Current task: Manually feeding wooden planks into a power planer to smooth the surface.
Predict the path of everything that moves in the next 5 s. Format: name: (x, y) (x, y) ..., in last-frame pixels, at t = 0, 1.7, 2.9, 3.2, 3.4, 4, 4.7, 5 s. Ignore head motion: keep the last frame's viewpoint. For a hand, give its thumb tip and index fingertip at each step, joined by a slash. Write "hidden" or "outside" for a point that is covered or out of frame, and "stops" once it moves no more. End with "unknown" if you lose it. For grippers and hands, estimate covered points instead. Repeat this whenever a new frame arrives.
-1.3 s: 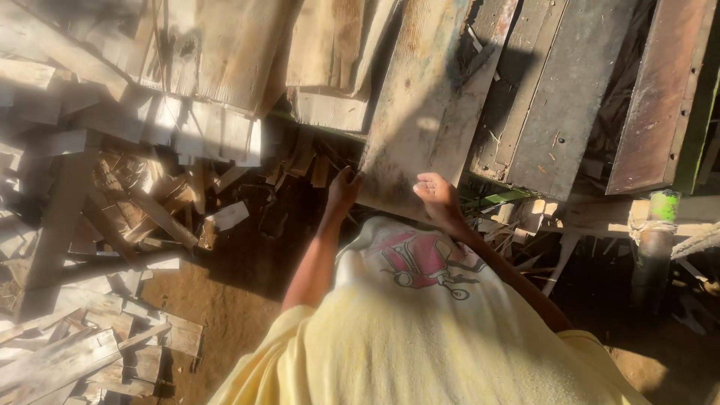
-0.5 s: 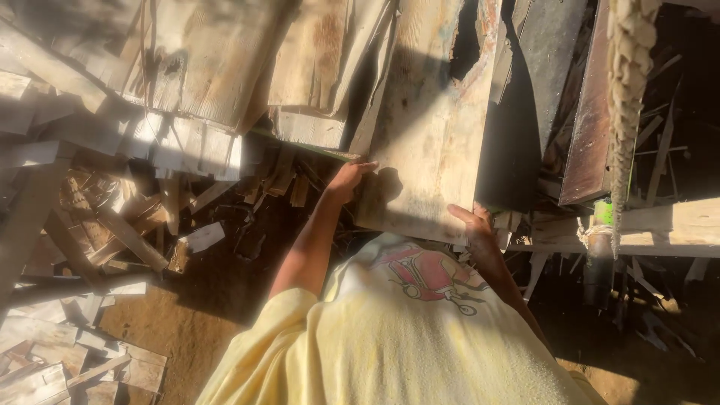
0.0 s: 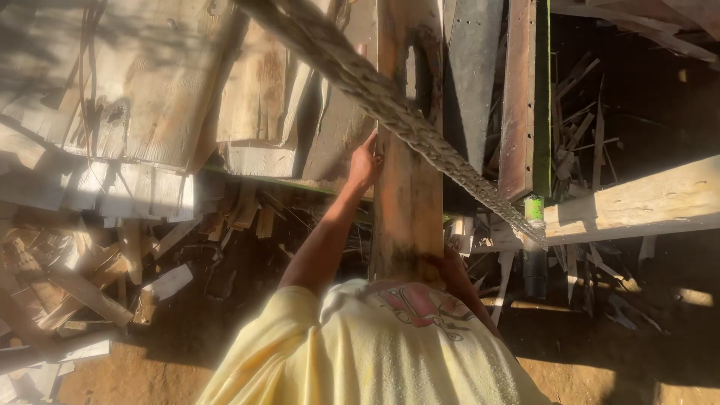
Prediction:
wide wood veneer sheet with dark knot hole: (409, 141) (433, 137) (326, 170) (322, 169) (319, 176) (347, 162) (350, 146) (333, 140)
left hand: (380, 157)/(378, 129) (417, 193)/(397, 169) (308, 178)/(317, 154) (303, 183)/(315, 156) (300, 191)/(312, 166) (255, 251)/(273, 222) (221, 269)/(232, 251) (225, 262)/(228, 254)
right hand: (426, 257)/(423, 250) (436, 241)/(433, 234) (346, 108)/(359, 101) (353, 111)/(374, 98) (358, 123)/(368, 113) (392, 63)/(429, 68) (428, 75)/(435, 71) (442, 34)/(437, 34)

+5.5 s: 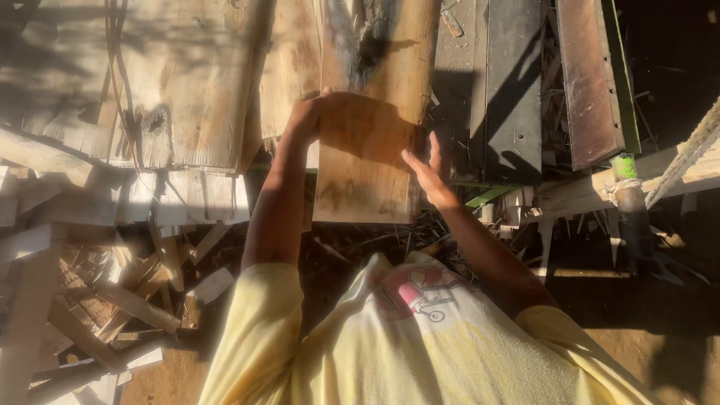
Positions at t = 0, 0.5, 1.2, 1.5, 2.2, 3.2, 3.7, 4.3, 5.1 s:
wide wood veneer sheet with dark knot hole: (375, 96) (393, 129) (423, 127) (459, 117) (490, 129) (478, 121) (474, 80) (466, 89) (491, 158)
left hand: (330, 94)/(336, 100) (351, 170)/(358, 159) (397, 181)/(396, 138) (472, 201)/(468, 149) (526, 219)/(517, 188) (423, 184)/(408, 178) (422, 194)/(401, 182) (413, 195)/(401, 184) (474, 184)/(477, 158)
right hand: (411, 147)/(440, 127) (439, 187)/(435, 177) (464, 194)/(452, 178) (481, 206)/(462, 200) (527, 225)/(508, 219) (513, 241)/(515, 217) (485, 243)/(492, 211) (481, 245)/(486, 213) (505, 234)/(501, 216)

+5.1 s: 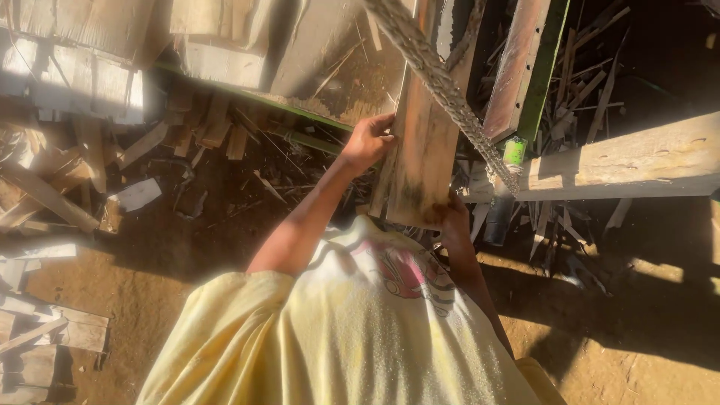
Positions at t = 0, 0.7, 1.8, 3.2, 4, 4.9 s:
wide wood veneer sheet with dark knot hole: (430, 118) (421, 117) (418, 132) (383, 60) (407, 87) (425, 87)
green cutter blade lever with pipe handle: (531, 79) (531, 79) (531, 79) (531, 79) (531, 79) (515, 59)
left hand: (396, 140)/(406, 113) (386, 81)/(378, 73) (388, 120)/(382, 106) (332, 118)/(323, 122) (347, 156)/(353, 135) (361, 164)/(366, 149)
right hand: (437, 206)/(439, 187) (444, 231)/(449, 206) (437, 215)/(457, 190) (426, 78)/(427, 68) (434, 144)/(443, 138) (462, 170)/(478, 150)

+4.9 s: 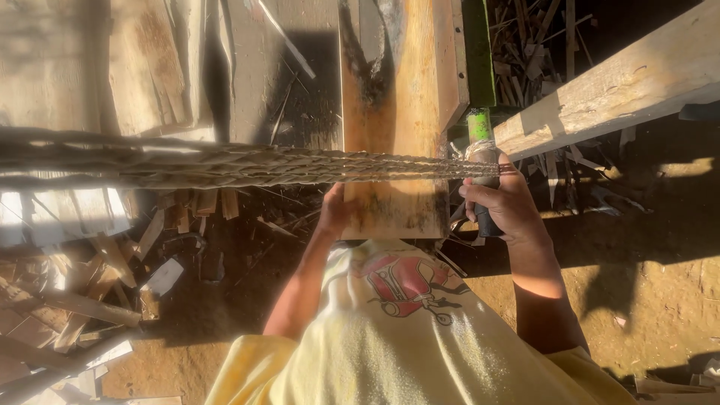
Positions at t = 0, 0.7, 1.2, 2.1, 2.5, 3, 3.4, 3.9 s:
wide wood veneer sheet with dark knot hole: (394, 101) (388, 90) (378, 65) (365, 69) (380, 80) (368, 85) (370, 88) (332, 82)
green cutter blade lever with pipe handle: (472, 62) (448, 69) (449, 59) (435, 82) (440, 96) (403, 80) (432, 98) (468, 69)
left hand: (361, 201)/(360, 184) (359, 185)/(358, 164) (348, 158)/(349, 141) (352, 146)/(348, 127) (354, 150)/(352, 131) (346, 164)/(343, 149) (344, 171)/(341, 154) (306, 180)/(278, 156)
right hand: (462, 189)/(471, 159) (440, 193)/(453, 169) (425, 199)/(450, 171) (426, 221)/(448, 196) (425, 222)/(450, 197) (437, 174)/(439, 175) (440, 183)/(432, 178) (509, 177)/(524, 167)

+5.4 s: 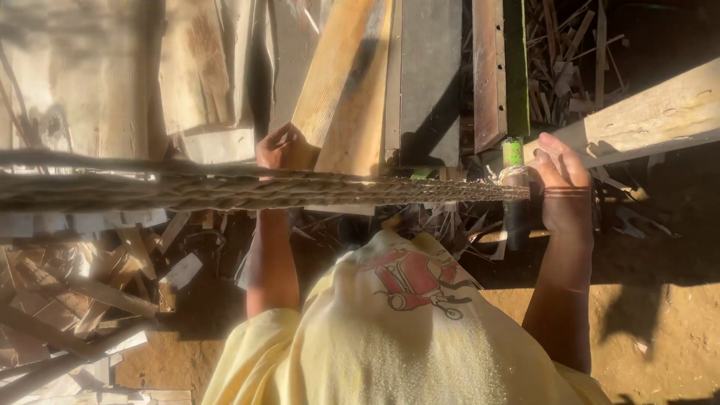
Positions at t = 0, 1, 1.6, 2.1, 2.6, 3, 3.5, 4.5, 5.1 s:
narrow wood veneer strip: (332, 65) (318, 82) (304, 88) (315, 68) (328, 45) (312, 90) (386, 98) (385, 116) (373, 100)
green cutter blade lever with pipe handle: (504, 79) (509, 121) (485, 127) (507, 116) (504, 114) (507, 117) (513, 114) (515, 105) (512, 91)
left hand: (292, 130)/(298, 130) (284, 64)/(270, 67) (342, 88)/(337, 65) unknown
right hand: (537, 162)/(543, 144) (498, 215)/(520, 190) (473, 226)/(496, 213) (490, 210)/(504, 199) (489, 205)/(502, 198) (493, 202)/(506, 192) (512, 209)/(521, 192) (512, 198)/(513, 190) (521, 190)/(514, 186)

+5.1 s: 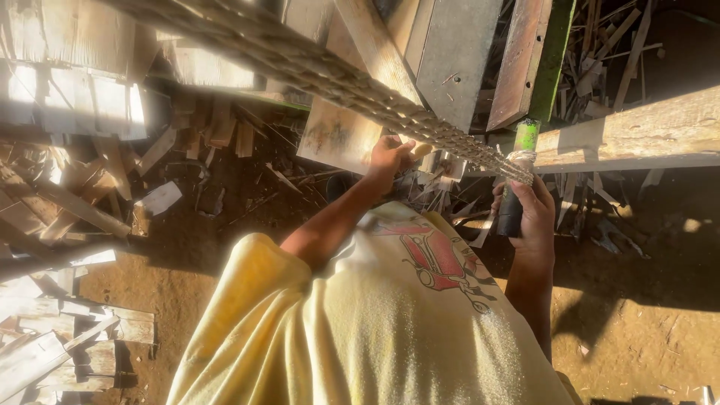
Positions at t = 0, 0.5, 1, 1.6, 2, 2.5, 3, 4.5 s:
wide wood veneer sheet with dark knot hole: (354, 96) (354, 96) (354, 96) (370, 57) (371, 53) (354, 36) (333, 97) (309, 75)
narrow wood veneer strip: (380, 56) (360, 73) hidden hidden hidden hidden hidden hidden
green cutter blade lever with pipe handle: (538, 70) (510, 59) stops
left hand: (408, 140)/(405, 140) (385, 161)/(385, 146) (70, 72)/(49, 69) (308, 146)/(309, 145) (356, 120)/(351, 97) (330, 131)/(326, 124) (228, 252)/(227, 242) (144, 146)/(104, 155)
right hand: (516, 181)/(509, 175) (430, 208)/(425, 196) (395, 190)/(393, 189) (368, 171)/(365, 174) (358, 167)/(359, 154) (353, 178)/(348, 171) (370, 79)/(388, 81) (396, 95)/(395, 87)

